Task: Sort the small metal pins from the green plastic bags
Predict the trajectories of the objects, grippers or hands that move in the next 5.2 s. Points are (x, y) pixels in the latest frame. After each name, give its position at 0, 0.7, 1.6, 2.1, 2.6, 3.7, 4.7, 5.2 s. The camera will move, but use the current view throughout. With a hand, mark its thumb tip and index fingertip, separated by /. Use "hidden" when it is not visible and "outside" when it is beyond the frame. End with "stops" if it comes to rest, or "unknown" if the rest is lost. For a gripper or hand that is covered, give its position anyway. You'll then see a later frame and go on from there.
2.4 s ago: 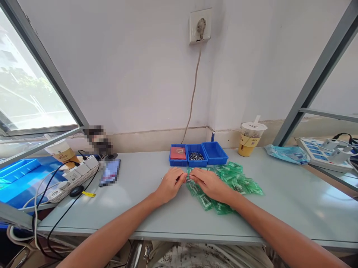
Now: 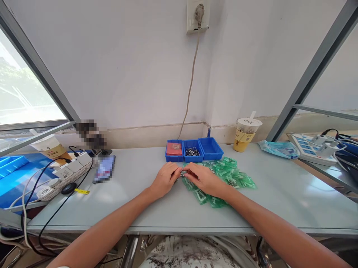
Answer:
bunch of small metal pins: (183, 173) (183, 176) (183, 175) (184, 175) (182, 174) (183, 174) (175, 178) (176, 177)
single small metal pin: (185, 172) (186, 175) (185, 173) (186, 174) (184, 172) hidden (193, 162) (198, 156)
left hand: (180, 168)/(177, 178) (181, 171)/(178, 180) (181, 168)/(177, 178) (182, 170)/(177, 180) (182, 170)/(178, 180) (180, 168)/(176, 179) (178, 165)/(177, 173) (181, 170)/(180, 171)
right hand: (187, 175)/(184, 174) (186, 171)/(185, 181) (188, 171)/(183, 174) (185, 170)/(189, 180) (185, 172)/(189, 179) (185, 175)/(184, 175) (194, 159)/(199, 165) (199, 154)/(194, 155)

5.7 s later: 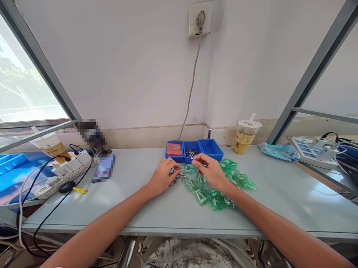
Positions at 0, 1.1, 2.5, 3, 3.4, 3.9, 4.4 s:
single small metal pin: (194, 159) (195, 154) (201, 164) (200, 155) (197, 154) (192, 160) (199, 153)
left hand: (181, 170)/(180, 170) (181, 170)/(181, 172) (182, 179)/(179, 176) (183, 178)/(178, 176) (181, 176)/(179, 175) stops
right hand: (193, 161)/(194, 164) (196, 154)/(193, 157) (201, 155)/(204, 158) (201, 153)/(196, 152) (198, 154)/(197, 160) (193, 161)/(195, 161) (201, 150)/(198, 155)

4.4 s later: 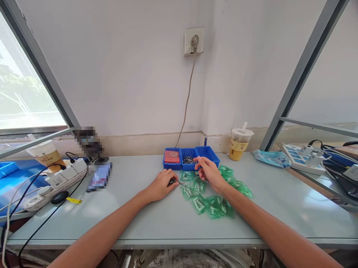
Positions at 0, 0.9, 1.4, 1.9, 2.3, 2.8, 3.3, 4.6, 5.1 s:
single small metal pin: (196, 160) (182, 182) (182, 182) (186, 173) (187, 177) (185, 178) (186, 176) (189, 175) (190, 173)
right hand: (198, 157)/(195, 162) (184, 181)/(185, 185) (184, 181)/(186, 185) (189, 174)/(189, 178) (188, 173)/(191, 177) (188, 173)/(191, 177) (188, 172)/(192, 176) (190, 174)/(194, 176) (189, 172)/(191, 172)

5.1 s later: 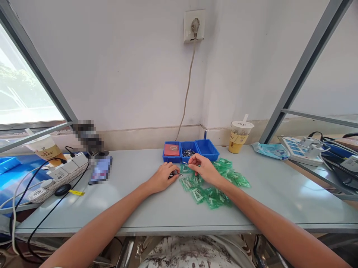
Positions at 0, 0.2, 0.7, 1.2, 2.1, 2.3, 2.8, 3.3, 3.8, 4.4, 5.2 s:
single small metal pin: (189, 165) (187, 160) (189, 159) (189, 159) (190, 155) (189, 158) (192, 153) (190, 158) (189, 159) (193, 153) (179, 174)
right hand: (188, 164)/(190, 164) (190, 161)/(187, 161) (191, 160)/(189, 161) (191, 160)/(189, 160) (191, 155)/(189, 159) (189, 158)/(191, 159) (193, 153)/(191, 157) (190, 158)/(191, 158) (188, 160)/(190, 159) (195, 151)/(193, 154) (181, 176)/(180, 173)

